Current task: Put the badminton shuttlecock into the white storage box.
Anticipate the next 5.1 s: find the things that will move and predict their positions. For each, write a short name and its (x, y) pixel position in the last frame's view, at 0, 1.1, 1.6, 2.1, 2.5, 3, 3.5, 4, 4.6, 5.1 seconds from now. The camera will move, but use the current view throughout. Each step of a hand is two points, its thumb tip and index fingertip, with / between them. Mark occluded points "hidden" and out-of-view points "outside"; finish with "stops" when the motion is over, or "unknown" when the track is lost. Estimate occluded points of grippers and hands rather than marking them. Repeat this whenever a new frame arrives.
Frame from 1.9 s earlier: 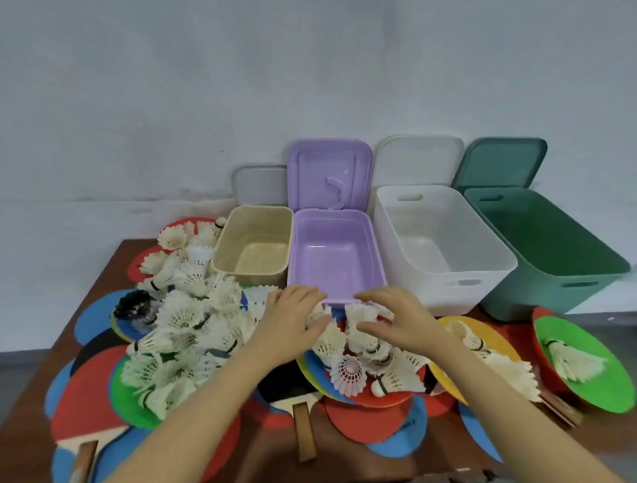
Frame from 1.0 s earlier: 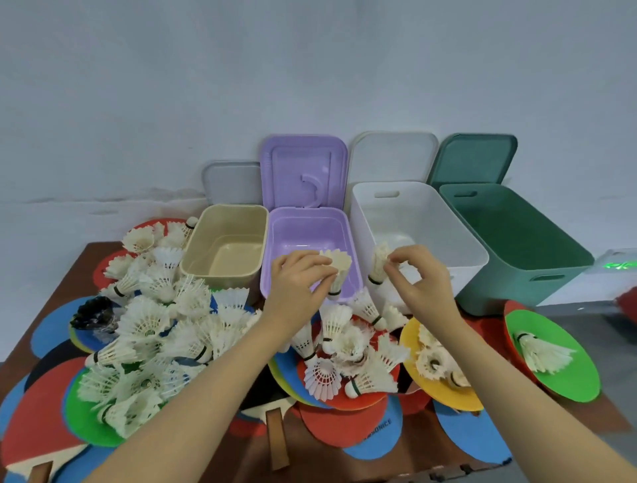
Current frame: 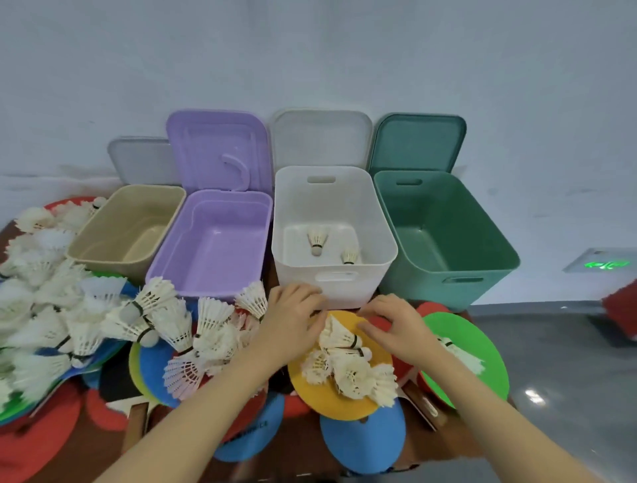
white shuttlecock: (351, 374) (332, 259) hidden hidden hidden hidden hidden hidden hidden hidden
white shuttlecock: (380, 384) (368, 273) (346, 245) hidden hidden hidden hidden hidden hidden hidden
white shuttlecock: (317, 367) (317, 367) (317, 367) (319, 354) (320, 343) (322, 328) (325, 212) hidden hidden hidden
white shuttlecock: (338, 336) (338, 336) (338, 336) (338, 336) (349, 325) (357, 304) (365, 212) hidden hidden hidden
white shuttlecock: (292, 316) (292, 316) (292, 316) (292, 316) (292, 316) (292, 316) (292, 316) (293, 314) (294, 312) (306, 294)
white shuttlecock: (350, 355) (350, 355) (350, 355) (350, 355) (350, 355) (350, 355) (350, 355) (350, 355) (342, 362) (346, 323)
left hand: (325, 309)/(327, 300) (325, 236)/(326, 237) (314, 252)/(316, 237) (326, 360)/(318, 360) (339, 356)/(330, 344) (325, 321)/(323, 325) (320, 204)/(321, 201) (315, 283)/(315, 276) (308, 331)/(303, 320) (310, 312)/(311, 303)
right hand: (357, 321)/(357, 317) (380, 255)/(377, 257) (368, 250)/(366, 246) (342, 339)/(332, 316) (362, 337)/(361, 335) (371, 317)/(373, 317) (376, 220)/(374, 217) (367, 302)/(364, 291) (346, 358)/(339, 338) (346, 333)/(347, 309)

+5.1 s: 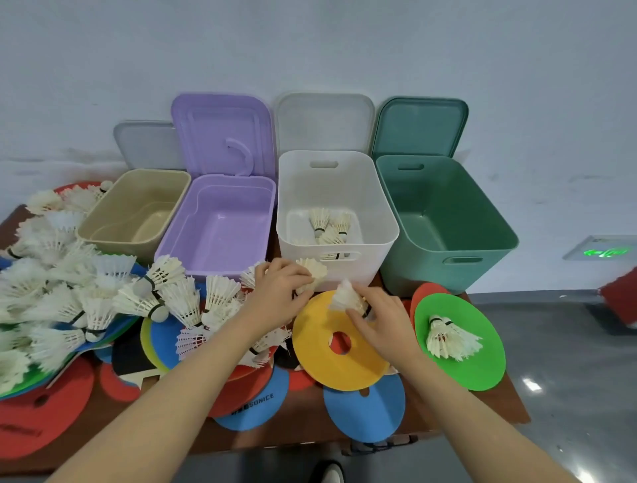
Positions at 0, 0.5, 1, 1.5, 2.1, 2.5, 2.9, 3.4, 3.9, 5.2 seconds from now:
white shuttlecock: (310, 272) (317, 188) hidden hidden hidden hidden hidden hidden hidden hidden
white shuttlecock: (349, 299) (361, 200) (316, 225) hidden hidden hidden hidden hidden hidden hidden
white shuttlecock: hidden hidden hidden (226, 319) (220, 283) (296, 198) (299, 213) hidden hidden hidden
white shuttlecock: hidden (269, 332) (269, 332) (269, 332) (281, 304) (332, 203) (340, 213) hidden hidden hidden
left hand: (315, 287)/(315, 280) (320, 206)/(319, 183) (273, 226)/(276, 209) (228, 330)/(229, 309) (218, 289)/(221, 289) (288, 201)/(287, 202) (292, 182)/(290, 166) (224, 238)/(229, 229) (221, 287)/(227, 270) (296, 195)/(297, 178)
right hand: (349, 308)/(350, 285) (359, 209)/(365, 187) (335, 244)/(331, 229) (259, 336)/(265, 312) (284, 303)/(277, 298) (339, 204)/(333, 198) (349, 184)/(345, 171) (263, 239)/(263, 232) (258, 293)/(267, 271) (352, 213)/(353, 190)

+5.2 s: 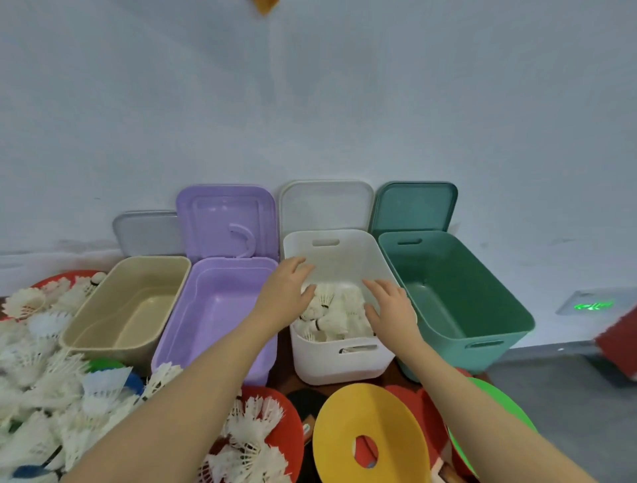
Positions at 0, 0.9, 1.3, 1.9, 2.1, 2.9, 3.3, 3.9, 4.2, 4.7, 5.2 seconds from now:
white shuttlecock: (162, 386) (162, 386) (167, 386) (198, 349) (227, 340) hidden hidden hidden hidden hidden hidden
white shuttlecock: hidden (249, 431) (244, 423) (258, 404) (277, 381) hidden hidden hidden hidden hidden hidden
white shuttlecock: hidden outside outside outside outside outside outside (233, 447) (219, 441) (308, 338) hidden
white shuttlecock: (264, 476) (264, 476) (264, 476) (264, 476) (264, 476) (264, 476) (264, 476) (269, 460) (288, 425) (345, 322) hidden
left hand: (311, 287)/(310, 268) (173, 430)/(175, 407) (161, 413)/(163, 393) (180, 373)/(185, 359) (208, 358)/(216, 344) (310, 302)/(310, 290) (257, 368)/(263, 359) (255, 411)/(255, 410) (250, 396)/(251, 398) (307, 305)/(305, 308) (329, 295)/(323, 287)
right hand: (369, 301)/(366, 277) (247, 430)/(257, 409) (258, 424)/(249, 422) (269, 390)/(263, 387) (294, 367)/(289, 367) (363, 291)/(362, 286) (318, 352)/(315, 352) (280, 429)/(276, 437) (300, 400)/(295, 406) (361, 305)/(356, 304) (382, 287)/(379, 280)

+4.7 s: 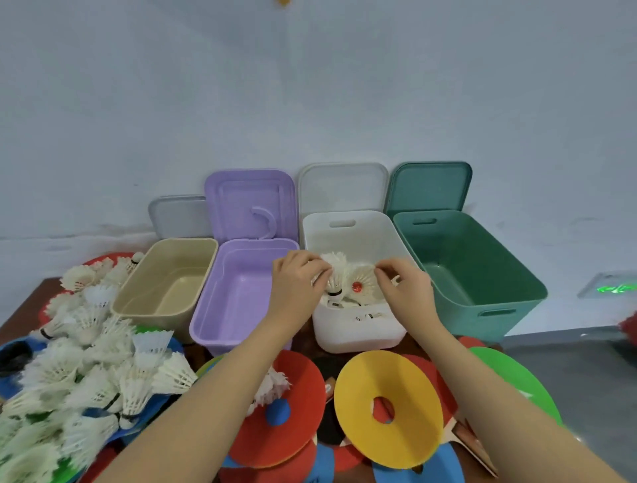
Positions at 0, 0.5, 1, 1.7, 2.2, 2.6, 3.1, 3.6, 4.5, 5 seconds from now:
white shuttlecock: (490, 398) (490, 398) (490, 398) (490, 398) (495, 397) (497, 373) (398, 279) hidden hidden hidden
white shuttlecock: (510, 399) (510, 399) (510, 399) (510, 399) (512, 393) (518, 353) (433, 273) hidden hidden hidden
white shuttlecock: (236, 379) (236, 379) (236, 379) (236, 379) (236, 379) (236, 379) (236, 379) (236, 379) (236, 379) (251, 387)
left hand: (329, 269)/(327, 273) (348, 265)/(342, 259) (395, 309)/(393, 299) (507, 394)/(493, 382) (514, 393)/(503, 387) (509, 350)/(501, 348) (398, 260)/(392, 264) (334, 253)/(329, 251) (244, 361)/(244, 356) (239, 365)/(239, 364)
right hand: (378, 271)/(373, 270) (397, 258)/(395, 252) (444, 321)/(439, 316) (515, 400)/(500, 376) (520, 404)/(508, 389) (534, 367)/(521, 355) (438, 275)/(431, 268) (366, 260)/(364, 251) (270, 369)/(273, 356) (257, 389)/(266, 364)

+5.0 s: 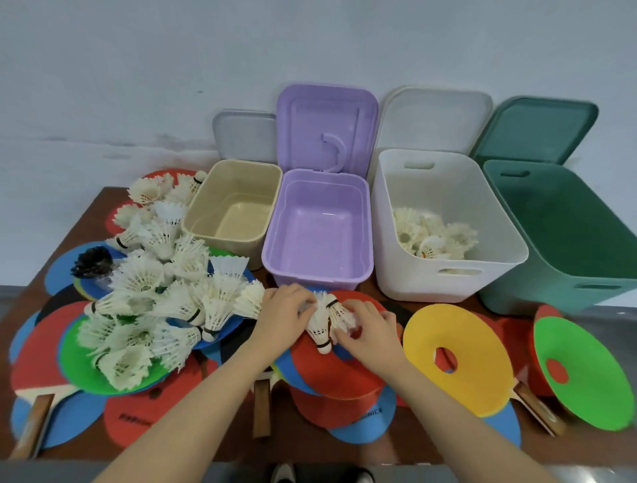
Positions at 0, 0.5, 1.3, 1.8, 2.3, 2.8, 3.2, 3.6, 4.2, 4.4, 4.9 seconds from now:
white shuttlecock: (318, 322) (333, 241) (428, 189) hidden hidden hidden hidden hidden hidden hidden hidden
white shuttlecock: (340, 315) (359, 278) (463, 194) hidden hidden hidden hidden hidden hidden hidden hidden
white shuttlecock: (250, 300) hidden hidden hidden (273, 311) (281, 305) (337, 241) (435, 202) hidden hidden hidden
white shuttlecock: hidden (337, 323) (337, 323) (337, 323) (327, 327) (322, 324) (374, 258) (473, 210) hidden hidden hidden
left hand: (315, 302)/(314, 300) (326, 248)/(325, 249) (425, 167)/(426, 148) (393, 202)/(384, 191) (283, 301)/(283, 276) (281, 317)/(280, 305) (341, 248)/(338, 232) (445, 210)/(438, 199) (399, 220)/(391, 213) (353, 219)/(346, 214) (222, 242)/(229, 227)
right hand: (335, 328)/(339, 304) (359, 290)/(362, 271) (460, 189)/(473, 168) (430, 225)/(425, 216) (330, 311)/(328, 294) (333, 325)/(332, 323) (390, 266)/(389, 263) (481, 218)/(481, 211) (439, 223)/(437, 215) (402, 221)/(398, 215) (268, 256)/(270, 246)

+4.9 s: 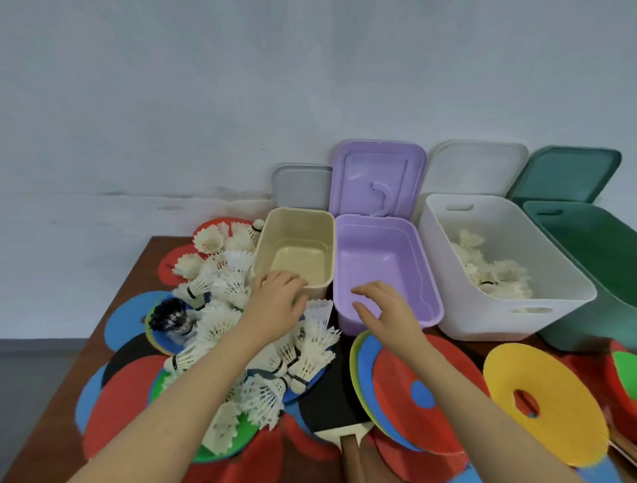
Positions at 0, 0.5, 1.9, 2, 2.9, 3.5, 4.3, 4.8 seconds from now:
white shuttlecock: hidden (272, 308) (465, 213) (465, 229) hidden hidden hidden hidden
white shuttlecock: (317, 316) (315, 304) (492, 230) (495, 232) hidden hidden hidden hidden
white shuttlecock: hidden hidden hidden hidden hidden (259, 348) (323, 266) (487, 232)
white shuttlecock: hidden hidden hidden hidden (324, 338) (315, 340) (370, 288) (529, 254)
left hand: (307, 290)/(309, 275) (280, 312)/(280, 297) (468, 202)/(471, 196) (460, 205)/(462, 190) (329, 278)/(331, 266) (264, 351)/(257, 327) (328, 274)/(326, 275) (490, 234)/(483, 238)
right hand: (355, 303)/(351, 292) (325, 305)/(323, 307) (510, 213)/(507, 212) (507, 213)/(504, 210) (378, 301)/(374, 292) (330, 344)/(331, 326) (385, 290)/(381, 292) (534, 258)/(531, 257)

